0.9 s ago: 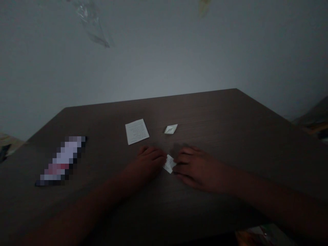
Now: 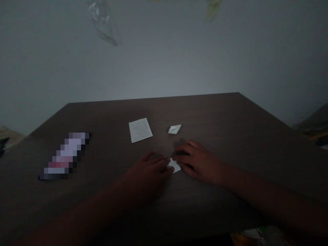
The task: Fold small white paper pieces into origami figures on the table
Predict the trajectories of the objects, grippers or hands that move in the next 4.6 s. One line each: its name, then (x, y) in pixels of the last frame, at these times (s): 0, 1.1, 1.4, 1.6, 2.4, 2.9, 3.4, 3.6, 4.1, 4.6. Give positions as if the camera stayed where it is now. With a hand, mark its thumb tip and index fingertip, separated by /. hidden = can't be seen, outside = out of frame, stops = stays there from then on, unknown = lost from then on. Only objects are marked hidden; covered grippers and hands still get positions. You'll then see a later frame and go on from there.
left hand: (162, 182)/(172, 172) (167, 174)/(171, 172) (172, 170)/(170, 171) (170, 167)/(168, 169) (165, 163)/(163, 165) (164, 160)/(163, 165) (168, 167)/(170, 168) (166, 166)/(170, 169) (160, 164)/(170, 154) (160, 160)/(168, 151)
right hand: (179, 164)/(171, 161) (183, 169)/(180, 171) (179, 173)/(175, 169) (178, 168)/(179, 170) (177, 161)/(179, 163) (176, 157)/(179, 161) (177, 165)/(169, 162) (179, 168)/(169, 162) (176, 172)/(170, 161) (177, 172)/(169, 161)

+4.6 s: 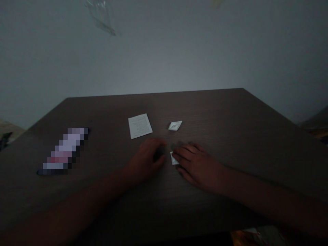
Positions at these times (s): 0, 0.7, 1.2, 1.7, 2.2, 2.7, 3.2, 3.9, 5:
left hand: (160, 156)/(168, 148) (162, 162)/(165, 163) (168, 161)/(167, 163) (168, 157)/(167, 160) (169, 157)/(168, 159) (170, 159)/(167, 159) (170, 164)/(167, 162) stops
right hand: (177, 169)/(169, 158) (183, 167)/(169, 164) (184, 168)/(170, 168) (175, 161)/(169, 162) (174, 163)/(169, 160) (174, 170)/(170, 162) (176, 155)/(179, 153) (178, 149)/(182, 145) (183, 162)/(177, 165)

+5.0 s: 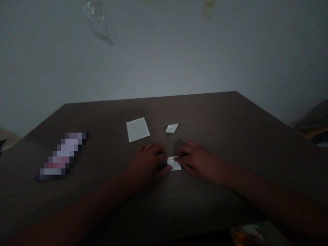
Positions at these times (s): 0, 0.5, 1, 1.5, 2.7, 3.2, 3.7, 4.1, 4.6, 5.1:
small folded white paper: (174, 163) (173, 164) (174, 164) (172, 163) (170, 158) (171, 168) (171, 164) (170, 163) (170, 158) (171, 159)
left hand: (167, 166)/(166, 164) (165, 168)/(167, 162) (161, 169)/(169, 163) (168, 168)/(167, 162) (166, 168)/(167, 168) (168, 179)/(174, 177) (167, 171)/(172, 165) (169, 172)/(169, 163) (163, 160)/(165, 162) (162, 161)/(165, 161)
right hand: (181, 164)/(175, 167) (184, 158)/(179, 160) (184, 161)/(178, 163) (178, 175)/(175, 163) (178, 168)/(173, 170) (177, 174)/(169, 165) (175, 172)/(171, 160) (174, 168)/(172, 166) (175, 161)/(176, 164) (176, 158)/(178, 162)

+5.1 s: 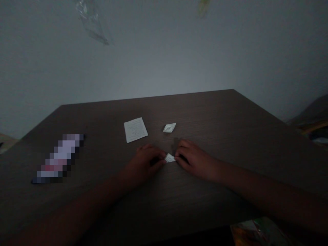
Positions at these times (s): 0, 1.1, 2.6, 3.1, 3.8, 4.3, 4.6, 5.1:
left hand: (161, 161)/(164, 160) (159, 162)/(164, 154) (159, 165)/(166, 157) (161, 163)/(166, 155) (160, 166)/(165, 157) (156, 168)/(162, 168) (155, 171)/(162, 172) (152, 174)/(162, 175)
right hand: (175, 158)/(176, 162) (172, 168)/(163, 159) (173, 171)/(162, 160) (172, 172)/(163, 160) (174, 171)/(165, 159) (174, 170)/(165, 159) stops

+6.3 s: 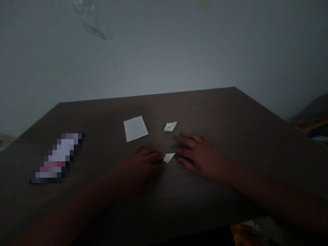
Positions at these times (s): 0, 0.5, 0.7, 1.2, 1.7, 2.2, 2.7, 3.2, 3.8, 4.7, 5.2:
small folded white paper: (169, 158) (168, 158) (168, 157) (168, 158) (168, 158) (168, 159) (165, 157) (164, 152) (165, 154) (164, 152) (166, 150)
left hand: (155, 175)/(166, 170) (156, 180)/(168, 169) (159, 178)/(171, 164) (158, 180)/(171, 164) (157, 182)/(168, 173) (160, 170)/(162, 173) (161, 163)/(163, 155) (163, 158)/(163, 153) (165, 157)/(166, 151) (162, 154)/(163, 146) (162, 153)/(166, 150)
right hand: (179, 159)/(173, 153) (181, 161)/(175, 157) (180, 162)/(175, 158) (178, 165)/(172, 159) (180, 163)/(172, 158) (182, 155)/(177, 154) (174, 164)/(173, 163) (162, 156)/(163, 156) (162, 154)/(165, 154) (165, 153)/(164, 152) (166, 150)/(166, 151)

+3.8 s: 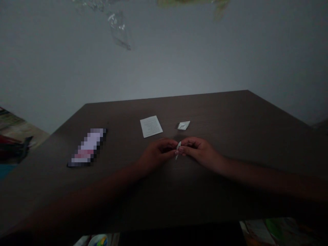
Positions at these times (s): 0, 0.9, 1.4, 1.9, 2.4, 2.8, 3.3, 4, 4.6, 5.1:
right hand: (176, 149)/(178, 150) (178, 148)/(177, 148) (179, 146)/(178, 148) (177, 153)/(177, 147) (178, 153)/(181, 147) (179, 153)/(178, 149) (181, 152)/(185, 151) (178, 153)/(179, 155) stops

